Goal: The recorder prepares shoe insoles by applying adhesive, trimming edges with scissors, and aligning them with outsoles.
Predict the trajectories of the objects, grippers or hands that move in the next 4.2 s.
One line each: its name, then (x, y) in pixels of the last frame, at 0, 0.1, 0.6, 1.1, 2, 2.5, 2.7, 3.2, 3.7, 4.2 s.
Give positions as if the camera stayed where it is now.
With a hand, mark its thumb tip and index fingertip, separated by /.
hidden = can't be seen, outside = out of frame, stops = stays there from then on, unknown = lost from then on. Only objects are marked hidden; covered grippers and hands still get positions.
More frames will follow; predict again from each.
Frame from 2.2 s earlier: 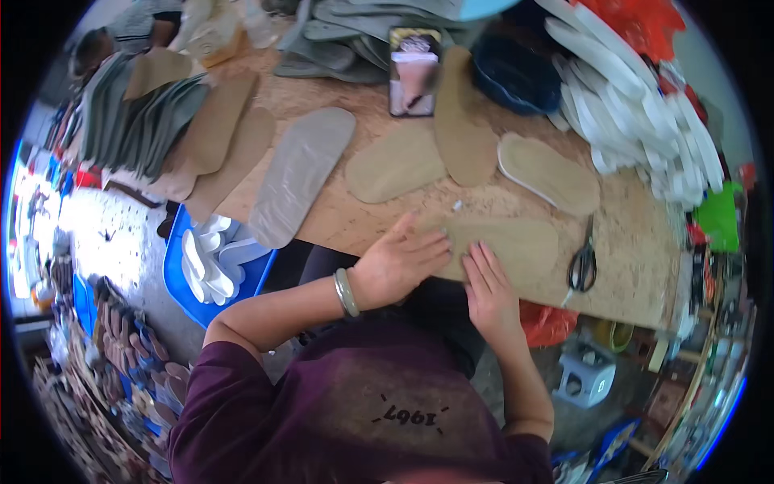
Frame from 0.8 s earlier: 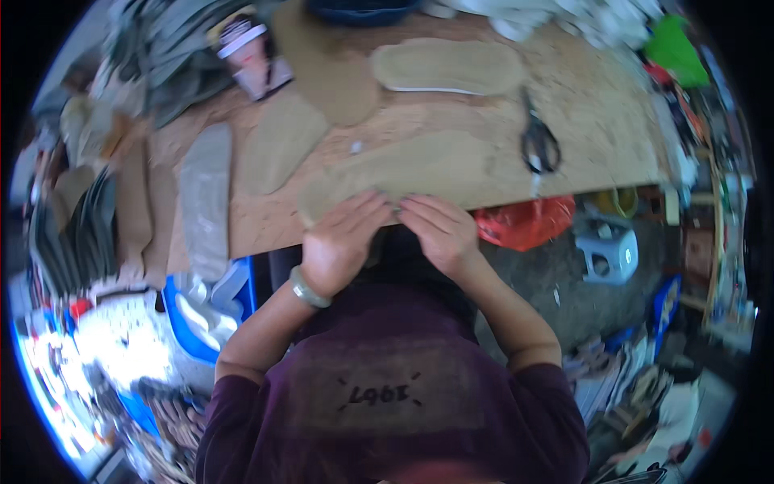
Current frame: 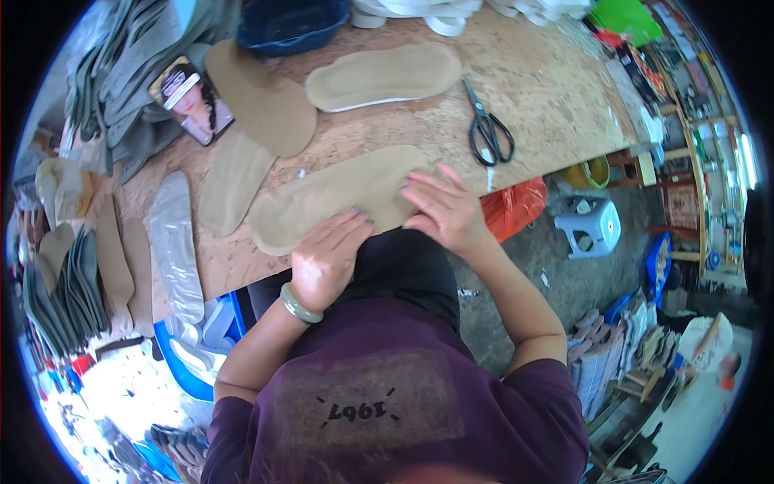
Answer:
tan fabric-covered insole with white base: (345, 197) (341, 198) (348, 206) (347, 207) (376, 206) (336, 195) (335, 196) (332, 197) (328, 202) (323, 206)
left hand: (354, 240)/(367, 226) (354, 241)/(365, 229) (378, 251)/(384, 224) (378, 252)/(384, 226) (365, 177)/(352, 167) (346, 161)/(338, 156) (343, 160)/(333, 157) (332, 165)/(323, 160) (314, 171)/(307, 169) (290, 184)/(287, 178)
right hand: (408, 216)/(408, 192) (414, 196)/(416, 170) (392, 174)/(392, 162) (386, 175)/(390, 164) (408, 169)/(412, 161) (362, 166)/(366, 154) (359, 163)/(357, 153) (352, 164)/(348, 155) (339, 172)/(342, 161) (316, 183)/(316, 164)

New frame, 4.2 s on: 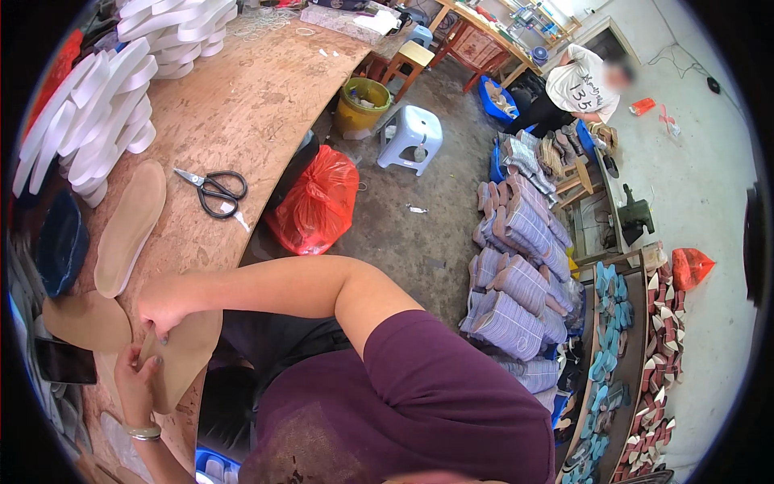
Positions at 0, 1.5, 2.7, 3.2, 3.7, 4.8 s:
left hand: (154, 359)/(149, 357) (149, 375)/(144, 375) (163, 320)/(144, 311) (129, 338)/(123, 334) (133, 350)/(128, 347) (218, 351)/(188, 336)
right hand: (165, 341)/(155, 329) (157, 354)/(149, 349) (168, 301)/(154, 288) (139, 324)/(131, 313) (156, 327)/(150, 317) (184, 315)/(176, 299)

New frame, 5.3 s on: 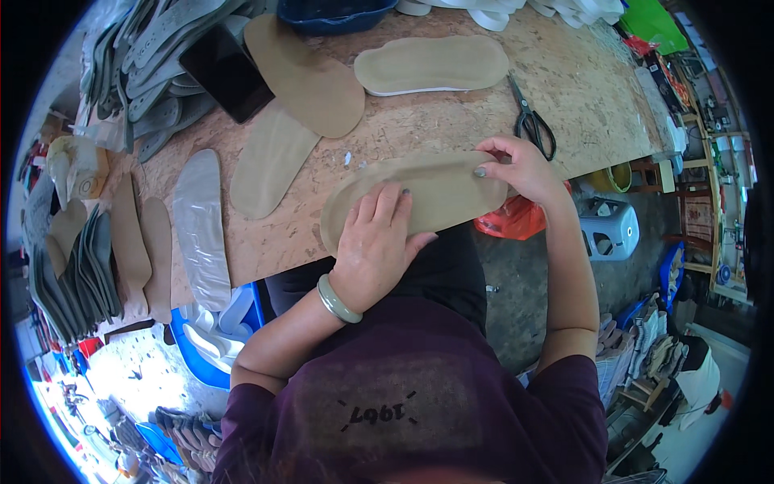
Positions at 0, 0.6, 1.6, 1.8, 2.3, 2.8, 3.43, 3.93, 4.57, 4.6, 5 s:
tan fabric-covered insole with white base: (414, 197) (410, 194) (415, 187) (415, 188) (412, 190) (412, 193) (420, 195) (425, 194) (419, 188) (421, 187) (423, 174)
black-handled scissors: (528, 119) (528, 119) (528, 119) (528, 119) (528, 119) (528, 119) (528, 119) (528, 132) (543, 140) (549, 144) (545, 177)
left hand: (424, 237)/(410, 193) (444, 232)/(459, 202) (447, 229)/(469, 218) (448, 231)/(467, 219) (470, 209)/(470, 196) (461, 187)/(463, 179) (458, 192)/(467, 182) (465, 204)/(471, 185) (462, 233)/(483, 216) (461, 232)/(483, 215) (467, 225)/(480, 214)
right hand: (479, 172)/(481, 156) (534, 143)/(545, 123) (475, 172)/(470, 151) (478, 170)/(470, 140) (485, 176)/(482, 148) (483, 184)/(484, 161) (481, 184)/(484, 164) (526, 138)/(530, 122) (535, 153)/(542, 118) (541, 157)/(549, 120) (537, 172)/(548, 132)

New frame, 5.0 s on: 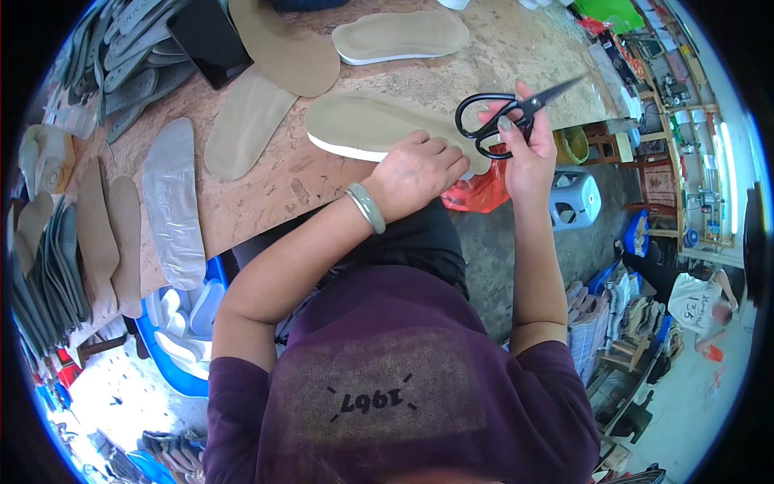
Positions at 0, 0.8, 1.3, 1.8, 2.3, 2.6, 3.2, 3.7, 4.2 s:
black-handled scissors: (514, 114) (520, 97) (513, 113) (538, 119) (478, 109) (475, 80) (424, 94) (409, 36) (381, 122)
left hand: (443, 175)/(454, 163) (441, 165)/(456, 156) (436, 181)/(455, 162) (434, 185)/(453, 168) (435, 181)/(454, 162) (436, 180)/(454, 165) (435, 186)/(452, 171) stops
right hand: (505, 116)/(511, 83) (496, 103)/(494, 80) (490, 118)/(492, 94) (520, 111)/(520, 96) (461, 117)/(454, 105) (451, 97)/(439, 81) (433, 110)/(421, 93) (388, 53)/(385, 39) (393, 118)/(374, 104)

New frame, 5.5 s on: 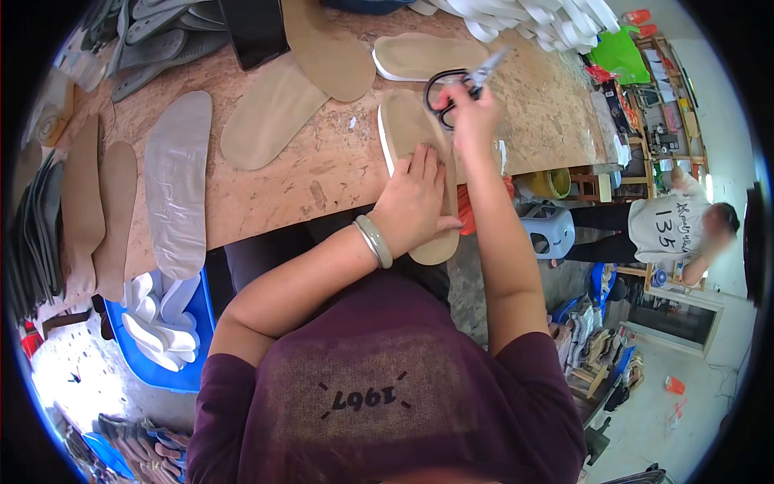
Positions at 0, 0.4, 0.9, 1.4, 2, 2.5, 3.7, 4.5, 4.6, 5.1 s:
tan fabric-covered insole with white base: (420, 173) (419, 170) (416, 171) (386, 155) (386, 159) (378, 161) stops
black-handled scissors: (466, 85) (420, 101) (490, 99) (494, 113) (484, 87) (445, 177) (443, 155) (452, 137) (472, 111) (452, 120)
left hand: (456, 222)/(435, 165) (448, 230)/(432, 167) (451, 264)/(455, 193) (414, 230)/(423, 172) (418, 192)/(428, 162) (428, 205)/(437, 178) (420, 202)/(443, 178) stops
right hand: (445, 92)/(447, 83) (419, 99)/(415, 90) (480, 98)/(484, 94) (480, 118)/(486, 103) (466, 96)/(469, 90) (451, 172)/(436, 158) (439, 140)/(432, 125) (452, 144)/(438, 128) (456, 120)/(452, 116) (456, 128)/(459, 104)

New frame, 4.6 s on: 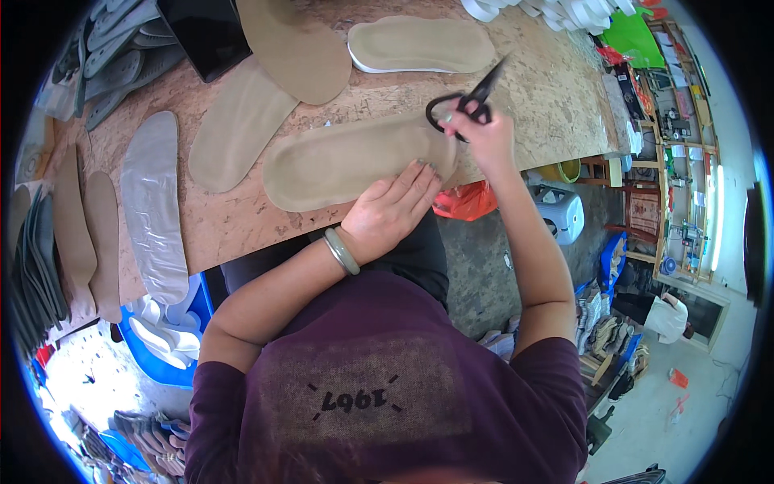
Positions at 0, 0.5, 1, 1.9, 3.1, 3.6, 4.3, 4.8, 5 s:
tan fabric-covered insole with white base: (360, 160) (361, 160) (366, 160) (367, 159) (381, 150) (390, 173) (343, 191) (348, 192) (342, 175)
black-handled scissors: (469, 103) (444, 117) (472, 127) (419, 156) (331, 83) (483, 64) (356, 146) (455, 71) (451, 109)
left hand: (410, 205)/(434, 179) (410, 207)/(435, 180) (411, 207)/(435, 180) (410, 206)/(436, 181) (416, 210)/(430, 180) (384, 236)/(411, 228) (400, 209)/(372, 153) (381, 206)/(377, 153) (381, 215)/(387, 170)
right hand: (451, 113)/(447, 108) (449, 125)/(451, 99) (458, 132)/(456, 115) (431, 142)/(417, 128) (343, 104)/(330, 81) (475, 67)/(486, 42) (369, 142)/(332, 132) (432, 67)/(430, 51) (424, 114)/(420, 90)

